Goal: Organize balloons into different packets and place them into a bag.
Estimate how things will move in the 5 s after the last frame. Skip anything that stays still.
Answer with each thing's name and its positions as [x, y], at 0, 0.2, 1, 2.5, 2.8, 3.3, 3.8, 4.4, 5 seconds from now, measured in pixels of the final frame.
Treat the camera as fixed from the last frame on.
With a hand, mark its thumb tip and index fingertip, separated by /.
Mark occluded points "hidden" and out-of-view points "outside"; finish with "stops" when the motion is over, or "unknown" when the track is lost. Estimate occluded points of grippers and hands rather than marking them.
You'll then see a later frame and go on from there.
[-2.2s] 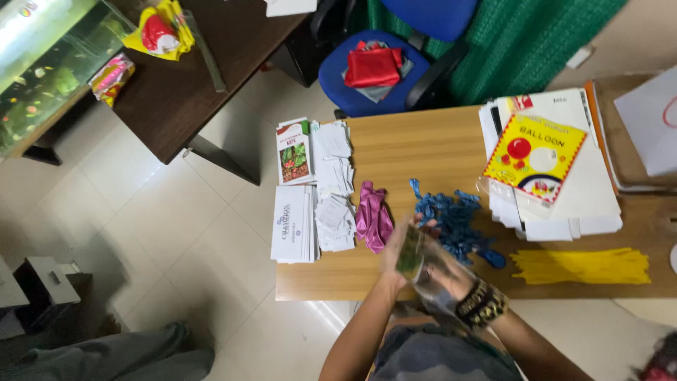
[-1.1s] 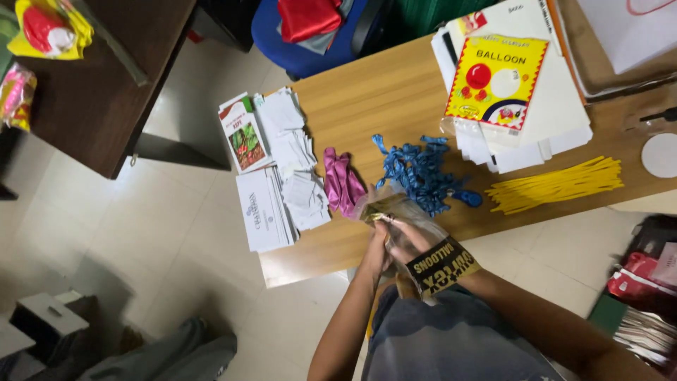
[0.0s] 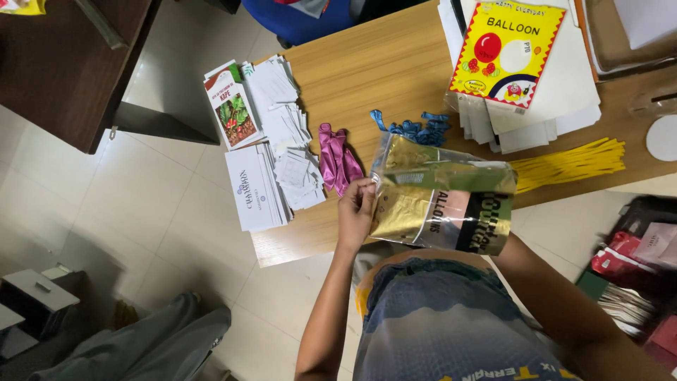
gold, black and clear balloon packet: [442, 201] [436, 200] [384, 179] [365, 229] [354, 169] [361, 130] [389, 164] [368, 165] [253, 174]
left hand: [372, 188]/[375, 184] [374, 189]/[376, 184] [356, 196]/[331, 175] [347, 253]/[355, 240] [324, 225]/[326, 226] [314, 154]/[325, 136] [329, 183]/[334, 178] [329, 199]/[332, 194] [261, 218]/[256, 213]
right hand: [468, 192]/[440, 190] [445, 190]/[429, 184] [409, 215]/[418, 220] [412, 259]/[411, 242] [424, 210]/[406, 197] [406, 203]/[419, 190] [444, 147]/[434, 134] [456, 137]/[451, 117] [419, 175]/[419, 161]

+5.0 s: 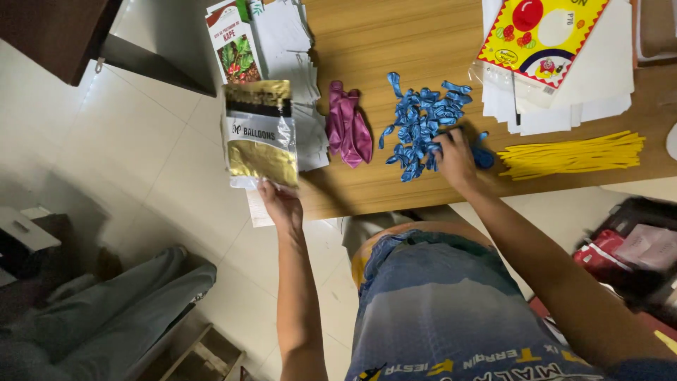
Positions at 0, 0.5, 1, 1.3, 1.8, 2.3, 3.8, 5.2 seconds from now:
gold, black and clear balloon packet: [260, 133] [359, 135] [393, 135] [379, 140] [414, 129] [418, 140] [398, 143] [377, 168]
blue balloon: [436, 150] [475, 115] [445, 104] [419, 146] [469, 128] [436, 152] hidden [343, 165]
left hand: [265, 181]/[261, 175] [326, 169]/[324, 163] [344, 160]/[347, 159] [382, 158]/[357, 141] [382, 164]/[378, 149] [414, 164]/[407, 145] [370, 145]/[356, 119] [342, 173]/[335, 145]
right hand: [434, 153]/[436, 138] [474, 120]/[478, 116] [441, 111]/[440, 112] [419, 151]/[423, 142] [462, 128]/[474, 124] [435, 149]/[442, 136] [432, 195]/[441, 185] [440, 173]/[432, 169]

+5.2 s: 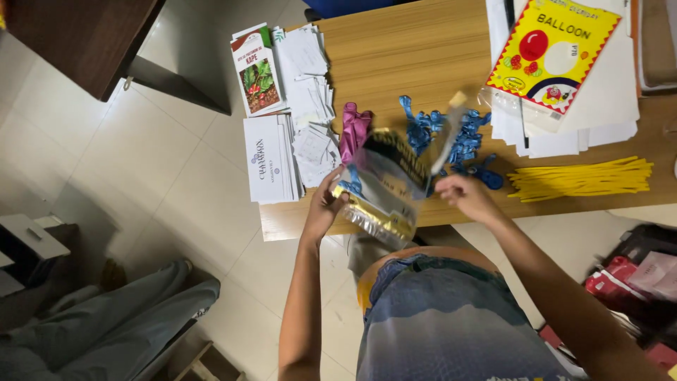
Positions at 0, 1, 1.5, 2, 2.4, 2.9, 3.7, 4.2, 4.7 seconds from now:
gold, black and clear balloon packet: [383, 188] [413, 169] [414, 186] [373, 166] [354, 166] [348, 165] [355, 172] [371, 145] [369, 149]
blue balloon: [349, 185] [372, 157] [392, 182] [349, 183] [344, 178] [334, 179] [340, 189] [377, 166] hidden
blue balloon: hidden hidden hidden hidden [467, 172] [495, 143] [472, 158] [485, 126] [368, 131]
left hand: [349, 194]/[342, 166] [365, 191]/[365, 185] [363, 188]/[370, 179] [327, 192]/[327, 184] [321, 196]/[319, 188] [328, 207]/[300, 200] [350, 121]/[350, 119] [335, 151]/[329, 143] [346, 161]/[342, 156]
right hand: [445, 195]/[437, 190] [464, 146]/[468, 135] [427, 179]/[405, 163] [479, 134]/[469, 122] [464, 177]/[468, 163] [496, 147]/[505, 141] [468, 167]/[474, 150] [482, 136]/[487, 132] [387, 134]/[369, 124]

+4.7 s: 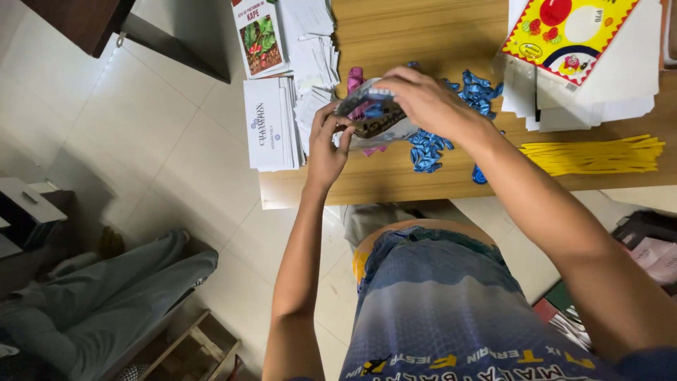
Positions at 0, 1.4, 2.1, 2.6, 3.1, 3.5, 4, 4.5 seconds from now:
gold, black and clear balloon packet: [376, 116] [402, 116] [379, 122] [361, 124] [408, 116] [408, 116] [360, 123] [385, 127]
blue balloon: hidden hidden hidden [468, 121] [508, 109] [422, 106] hidden hidden
left hand: [351, 128]/[347, 123] [388, 156]/[384, 153] [345, 159]/[343, 157] [329, 155]/[327, 153] [394, 157]/[388, 155] [392, 158]/[388, 155] [314, 142]/[316, 144] [371, 168]/[368, 166]
right hand: [396, 99]/[378, 87] [444, 115]/[445, 98] [470, 98]/[469, 93] [464, 126]/[469, 115] [505, 113]/[523, 89] [442, 127]/[450, 92] [465, 139]/[466, 125] [488, 119]/[486, 113]

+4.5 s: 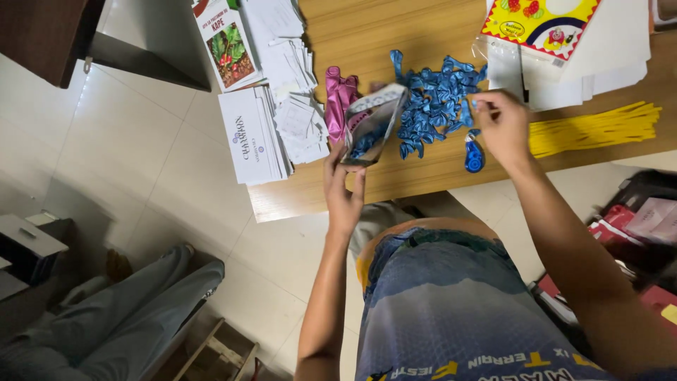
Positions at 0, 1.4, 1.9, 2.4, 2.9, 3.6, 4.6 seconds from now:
gold, black and clear balloon packet: [372, 127] [353, 110] [404, 120] [355, 121] [364, 119] [376, 124] [360, 119]
left hand: [363, 170]/[359, 169] [338, 152]/[339, 155] [392, 169]/[389, 162] [331, 157]/[329, 155] [349, 164]/[348, 147] [374, 184]/[380, 170] [348, 171]/[352, 167]
right hand: [478, 106]/[476, 100] [459, 137]/[457, 134] [456, 144]/[452, 132] [456, 145]/[457, 133] [484, 123]/[482, 116] [489, 133]/[491, 121] [483, 118]/[489, 114]

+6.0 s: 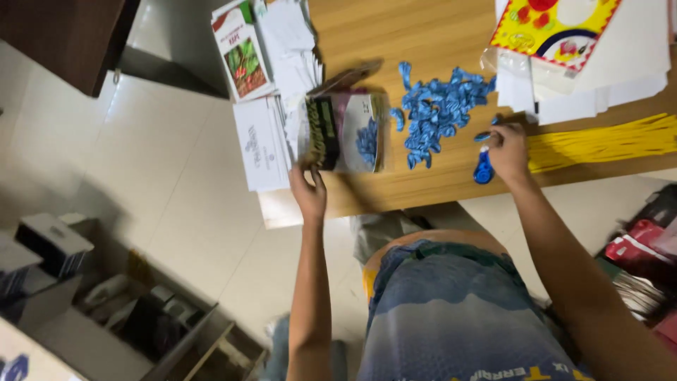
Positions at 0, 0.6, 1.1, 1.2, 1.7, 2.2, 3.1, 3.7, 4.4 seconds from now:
gold, black and clear balloon packet: [344, 131] [374, 131] [328, 163] [325, 167] [316, 155] [339, 143] [351, 168] [347, 166] [321, 150]
blue balloon: [398, 117] [389, 124] [383, 129] [383, 116] [394, 82] [333, 160] hidden hidden hidden
left hand: [311, 165]/[303, 154] [377, 188]/[389, 166] [297, 196]/[294, 193] [289, 198]/[288, 196] [299, 192]/[298, 185] [363, 194]/[369, 180] [366, 210]/[375, 191] [359, 208]/[366, 187] [286, 180]/[280, 173]
right hand: [494, 132]/[492, 127] [425, 134]/[416, 127] [398, 139]/[392, 135] [395, 123]/[392, 121] [398, 89]/[398, 86] [354, 159]/[358, 152] [335, 147]/[334, 143] [339, 156]/[338, 146] [418, 164]/[413, 143]

